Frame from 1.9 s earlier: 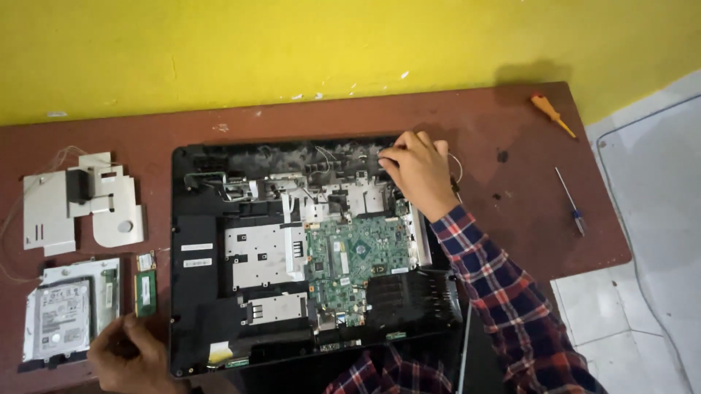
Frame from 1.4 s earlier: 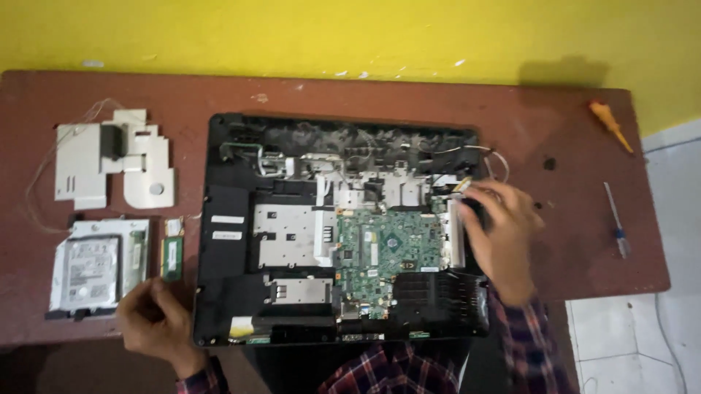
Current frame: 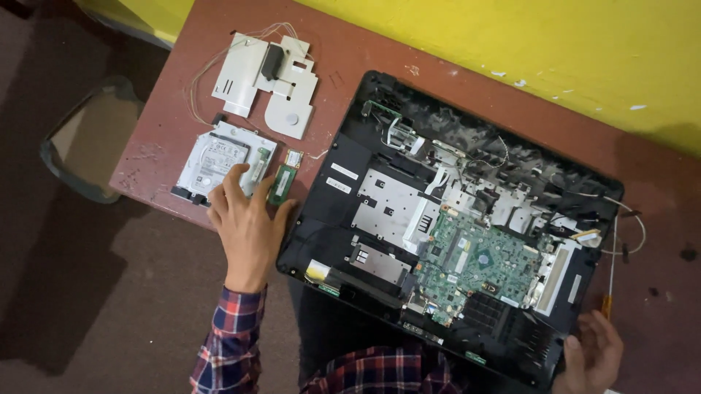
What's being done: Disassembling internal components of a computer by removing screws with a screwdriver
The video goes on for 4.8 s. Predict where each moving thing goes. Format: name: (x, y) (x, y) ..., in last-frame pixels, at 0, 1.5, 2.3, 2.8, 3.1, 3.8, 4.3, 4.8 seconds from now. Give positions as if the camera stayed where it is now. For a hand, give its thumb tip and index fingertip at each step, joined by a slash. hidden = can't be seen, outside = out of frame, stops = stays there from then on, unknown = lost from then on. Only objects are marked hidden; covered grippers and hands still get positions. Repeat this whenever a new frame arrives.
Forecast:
narrow green circuit board with white label: (259, 166) (255, 172) (253, 162) (301, 193) (303, 194) (525, 269) (520, 231) (502, 180)
left hand: (293, 202)/(272, 180) (258, 191)/(238, 181) (245, 173)/(237, 168) (293, 209)/(289, 196) (298, 210)/(289, 196) (497, 266)/(529, 250) (507, 233)/(531, 215) (472, 218)/(488, 171)
right hand: (573, 334)/(600, 316) (569, 325)/(597, 312) (555, 318)/(584, 299) (572, 295)/(578, 272) (574, 300)/(580, 278) (549, 311)/(582, 275) (531, 245)/(539, 230) (513, 194)/(521, 179)

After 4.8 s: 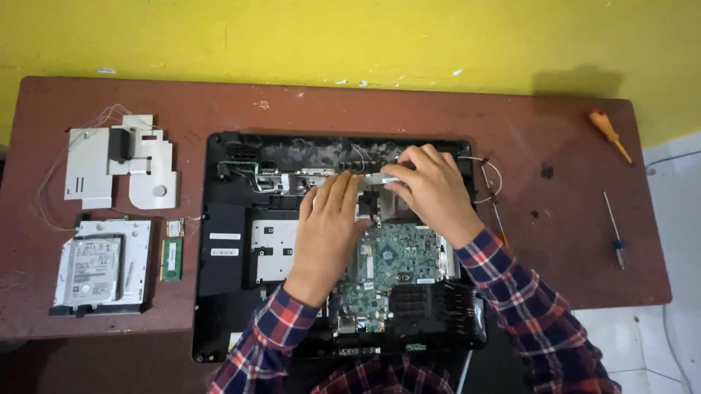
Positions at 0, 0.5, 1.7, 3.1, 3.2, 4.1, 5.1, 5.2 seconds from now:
long screwdriver with translucent orange handle: (496, 213) (496, 213) (496, 213) (496, 213) (496, 213) (496, 213) (593, 217) (598, 220)
left hand: (366, 224)/(356, 180) (353, 226)/(350, 184) (342, 216)/(348, 206) (376, 216)/(371, 177) (377, 214)/(370, 176) (385, 224)/(377, 176) (532, 210)/(532, 217) (526, 212)/(529, 212)
right hand: (390, 188)/(390, 173) (388, 188)/(385, 175) (390, 190)/(384, 178) (491, 279)/(489, 257) (490, 280)/(487, 256) (506, 262)/(525, 251) (597, 261)/(594, 251) (598, 265)/(592, 257)

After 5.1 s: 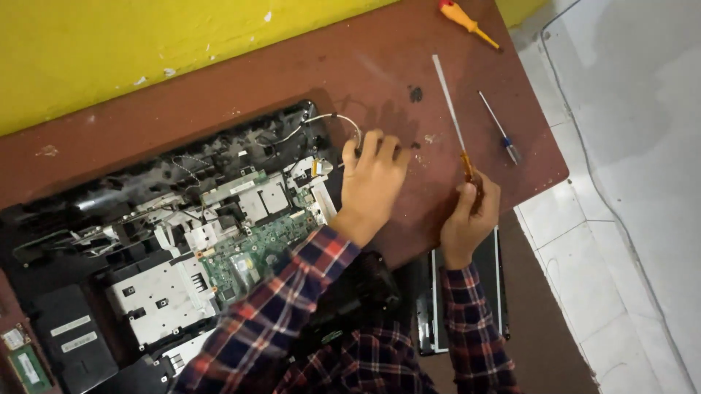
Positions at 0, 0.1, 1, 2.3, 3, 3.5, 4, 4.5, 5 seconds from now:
long screwdriver with translucent orange handle: (459, 137) (465, 138) (459, 138) (428, 196) (354, 266) (353, 266) (356, 253) (353, 249) (336, 226)
tiny black screw: hidden hidden hidden (212, 322) (219, 341) (229, 336) (227, 332) (222, 331) (233, 283)
left hand: (399, 153)/(400, 161) (400, 153)/(402, 152) (412, 148)/(413, 152) (212, 328)/(186, 331) (228, 342)/(188, 352) (240, 333)/(208, 345) (235, 332)/(210, 338) (233, 335)/(209, 335) (187, 314)/(168, 292)
right hand: (474, 183)/(473, 170) (477, 187)/(474, 177) (473, 185)/(472, 174) (504, 216)/(483, 202) (423, 244)/(402, 221) (415, 247)/(397, 218) (410, 231)/(402, 209) (405, 228)/(393, 207) (396, 204)/(372, 188)

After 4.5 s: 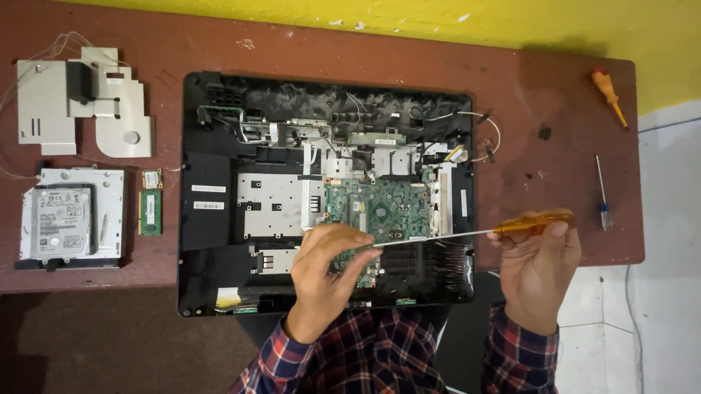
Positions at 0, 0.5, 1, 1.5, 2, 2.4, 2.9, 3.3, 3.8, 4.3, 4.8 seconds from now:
long screwdriver with translucent orange handle: (480, 232) (497, 203) (487, 125) (455, 104) (459, 107) (456, 107) (438, 99) (411, 92) (397, 90) (386, 89) (380, 91)
tiny black screw: (375, 245) (378, 214) (369, 151) (352, 138) (354, 142) (356, 143) (355, 141) (350, 137) stops
left hand: (379, 254)/(366, 243) (360, 217)/(341, 195) (409, 192)/(362, 146) (407, 187)/(361, 146) (412, 186)/(365, 138) stops
right hand: (561, 227)/(541, 209) (594, 198)/(568, 179) (579, 102)/(575, 74) (524, 70)/(513, 80) (528, 75)/(521, 88) (520, 73)/(517, 86) (482, 67)/(485, 72) (437, 56)/(448, 61) (409, 56)/(428, 56) (390, 59)/(415, 59) (383, 55)/(406, 59)

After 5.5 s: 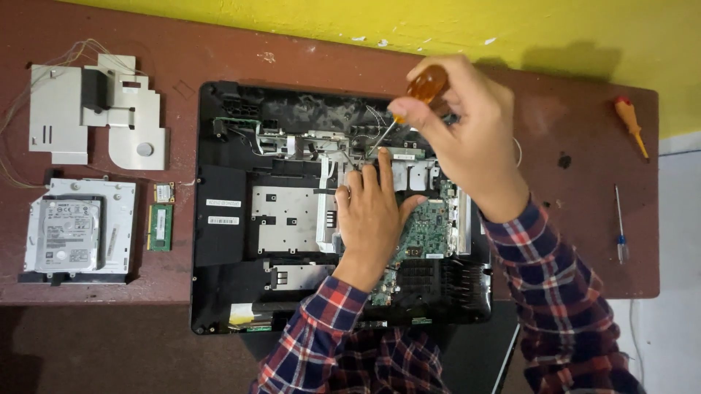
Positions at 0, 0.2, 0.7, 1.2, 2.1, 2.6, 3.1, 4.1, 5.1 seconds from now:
long screwdriver with translucent orange handle: (399, 117) (398, 128) (406, 132) (405, 128) (409, 131) (405, 131) stops
right hand: (396, 100)/(414, 81) (396, 123)/(406, 93) (408, 128)/(424, 102) (404, 120)/(415, 97) (399, 135)/(418, 93) (407, 129)/(414, 80) (408, 122)/(417, 67) (387, 129)/(419, 94) (414, 126)/(431, 75)

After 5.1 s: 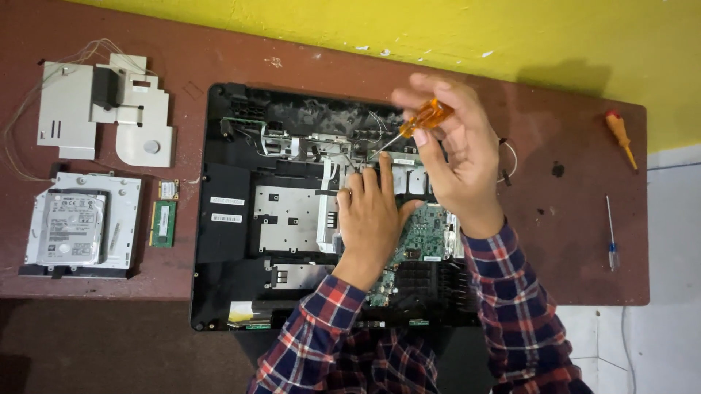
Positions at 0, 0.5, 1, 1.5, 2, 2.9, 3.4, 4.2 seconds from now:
right hand: (416, 128)/(433, 81) (401, 124)/(429, 83) (411, 125)/(425, 77) (393, 127)/(413, 98) (407, 129)/(422, 85) (402, 132)/(406, 82) (417, 121)/(420, 64) (420, 121)/(424, 64)

